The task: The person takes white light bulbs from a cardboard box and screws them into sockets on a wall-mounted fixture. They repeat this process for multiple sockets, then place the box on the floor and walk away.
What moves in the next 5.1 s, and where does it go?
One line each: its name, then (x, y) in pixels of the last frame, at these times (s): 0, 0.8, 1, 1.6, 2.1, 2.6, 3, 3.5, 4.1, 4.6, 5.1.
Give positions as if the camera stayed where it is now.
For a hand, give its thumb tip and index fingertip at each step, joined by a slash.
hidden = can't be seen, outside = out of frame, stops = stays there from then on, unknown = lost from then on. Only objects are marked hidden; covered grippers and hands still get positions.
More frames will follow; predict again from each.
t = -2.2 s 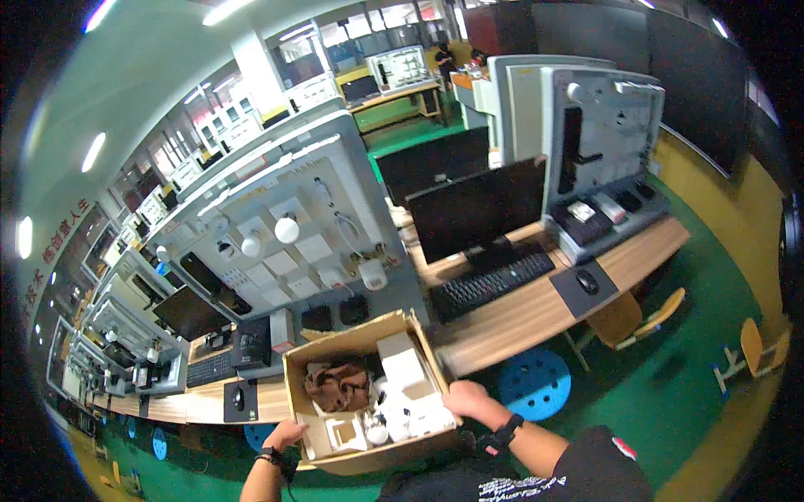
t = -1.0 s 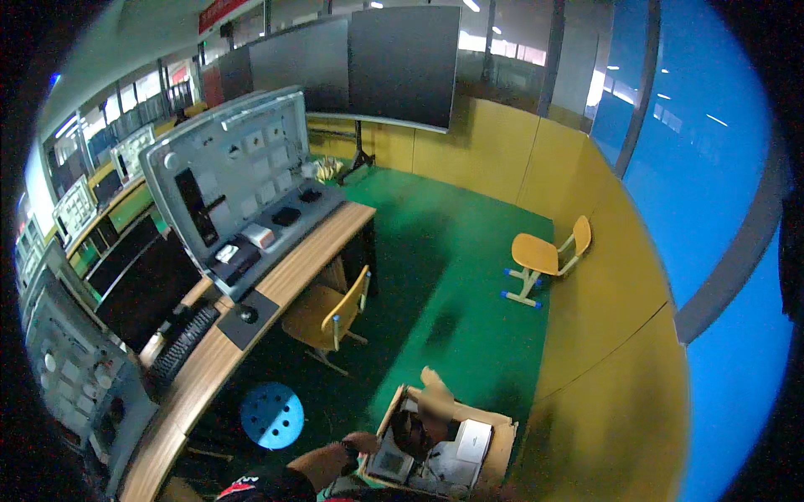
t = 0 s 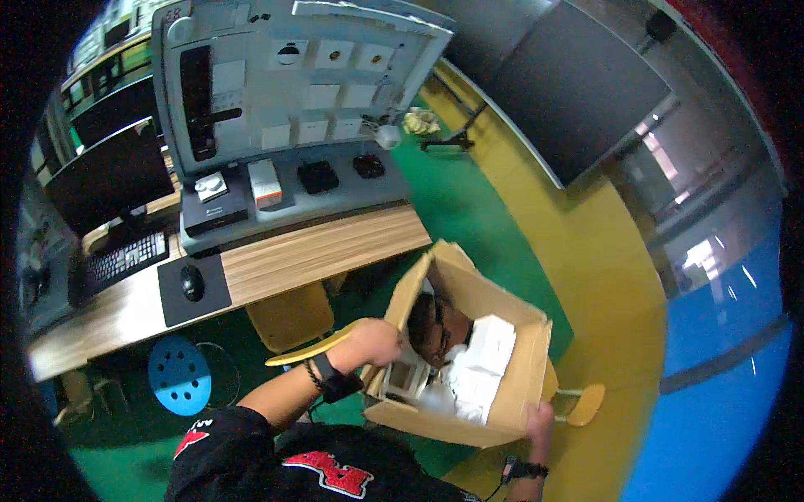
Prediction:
open cardboard box: (462, 351) (379, 247) (385, 243) (380, 236) (380, 227) stops
white light bulb with silver neck: (435, 399) (435, 399) (435, 399) (435, 399) (435, 399) (380, 291) (402, 236) (406, 52) (402, 55) (407, 58) (408, 59)
all-white light bulb: hidden (405, 279) (405, 279) (401, 284) (398, 253) (401, 260) (403, 265) (405, 271) stops
left hand: (395, 347)/(381, 347) (311, 260)/(298, 280) (314, 259)/(297, 280) (308, 258)/(301, 290) (280, 263)/(280, 282) (280, 264)/(281, 280) (283, 263)/(284, 280) (279, 265)/(279, 281) (280, 268)/(282, 280) stops
right hand: (527, 405)/(527, 406) (457, 233)/(459, 236) (460, 216)/(466, 220) (411, 290)/(395, 287) (413, 266)/(388, 259) (393, 301)/(366, 294) (412, 252)/(389, 242) (408, 77)/(403, 63) (407, 56)/(403, 53) (423, 58)/(405, 67) (409, 54)/(409, 69)

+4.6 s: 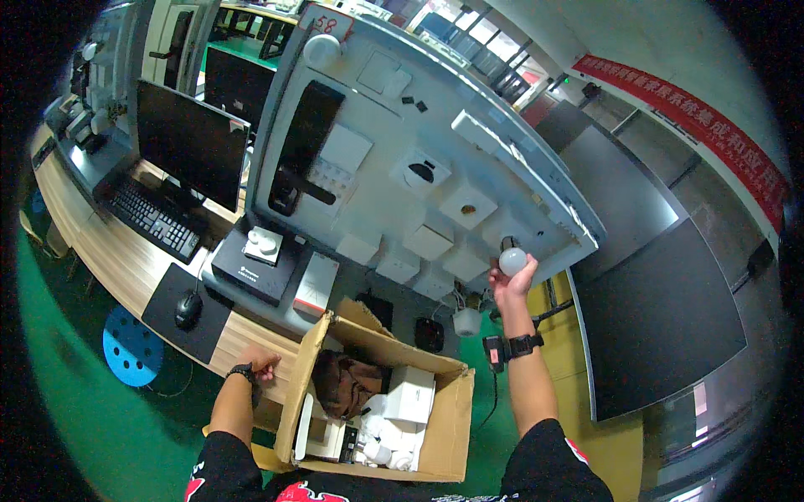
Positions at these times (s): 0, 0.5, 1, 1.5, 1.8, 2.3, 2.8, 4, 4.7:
all-white light bulb: (376, 452) (376, 452) (376, 452) (376, 452) (376, 452) (376, 452) hidden (390, 449) (467, 225)
right hand: (530, 257)/(507, 256) (519, 247)/(509, 260) (519, 245)/(519, 255) (532, 253)/(510, 248) (510, 238)/(518, 249) (526, 240)/(511, 249) (513, 233)/(511, 236) (398, 461)/(391, 445) (477, 212)/(467, 227)

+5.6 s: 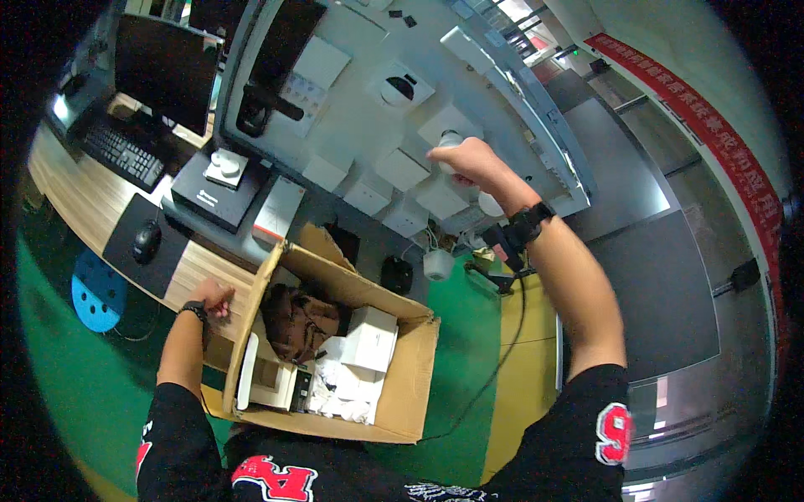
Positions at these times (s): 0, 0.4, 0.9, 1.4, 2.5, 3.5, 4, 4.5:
right hand: (431, 151)/(449, 167) (436, 145)/(437, 153) (421, 144)/(430, 150) (430, 163)/(437, 160) (424, 143)/(445, 157) (460, 135)/(446, 143) (441, 141)/(454, 154) unknown

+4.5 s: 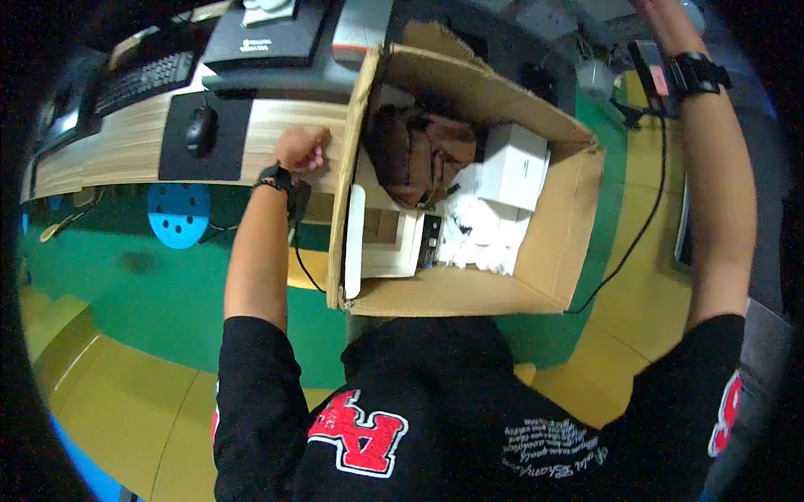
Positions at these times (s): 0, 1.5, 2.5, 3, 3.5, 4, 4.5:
white smart plug: hidden hidden (559, 68) (544, 33) (538, 26) (544, 34) (537, 33)
left hand: (326, 125)/(317, 145) (319, 137)/(312, 155) (313, 141)/(307, 161) (314, 135)/(307, 160) stops

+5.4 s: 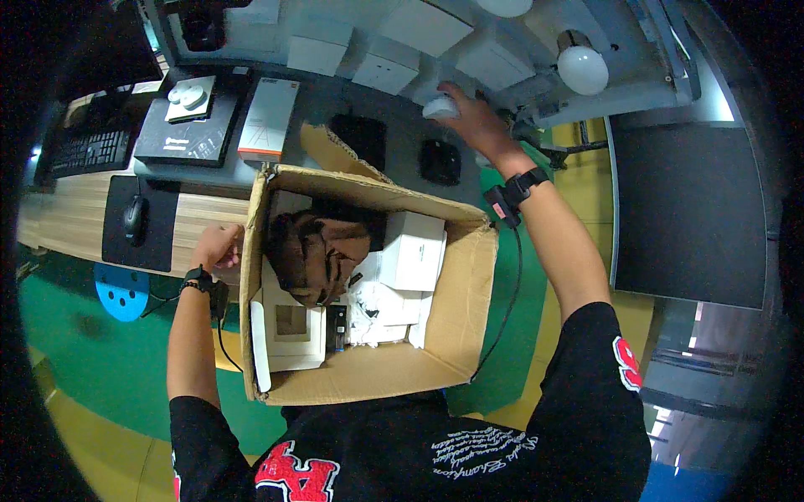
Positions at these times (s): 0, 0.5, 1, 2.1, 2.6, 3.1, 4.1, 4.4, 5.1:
open cardboard box: (364, 289) (364, 289) (361, 282) (478, 300) (501, 298) (521, 239) (437, 99) stops
brown cloth: (315, 255) (315, 255) (315, 255) (492, 283) (545, 287) (529, 212) (578, 94) (552, 95) (551, 64)
left hand: (237, 224)/(233, 249) (240, 222)/(235, 246) (252, 298)/(230, 311) (491, 317)/(488, 304) (552, 267)/(553, 263) (516, 210)/(509, 211) (580, 97)/(580, 98) (592, 78)/(592, 78) (554, 54)/(543, 51)
right hand: (442, 120)/(442, 90) (450, 116)/(448, 81) (459, 298)/(493, 262) (519, 353)/(517, 352) (519, 341)/(516, 342) (538, 277)/(536, 278) (503, 115)/(491, 126) (529, 110)/(516, 112) (558, 53)/(547, 51)

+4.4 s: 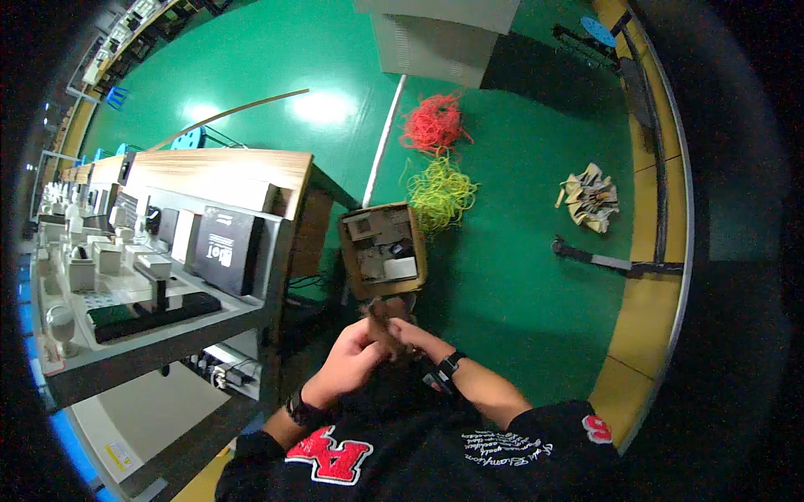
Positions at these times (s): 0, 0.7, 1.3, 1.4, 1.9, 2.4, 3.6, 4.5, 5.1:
brown cloth: (388, 329) (491, 189) (484, 147) (497, 139) (578, 175) (533, 121) (228, 192) (215, 182) (217, 41)
left hand: (387, 344)/(394, 342) (475, 175)/(463, 169) (455, 165)/(442, 166) (422, 214)/(416, 219) (409, 237)/(416, 242) (386, 162)/(390, 168) (273, 161)/(260, 174) (281, 91)/(282, 94) (337, 60)/(339, 62)
right hand: (382, 334)/(379, 328) (484, 171)/(469, 167) (483, 118)/(474, 132) (496, 116)/(487, 127) (566, 163)/(568, 171) (526, 111)/(530, 122) (237, 183)/(225, 200) (235, 152)/(230, 164) (210, 48)/(212, 47)

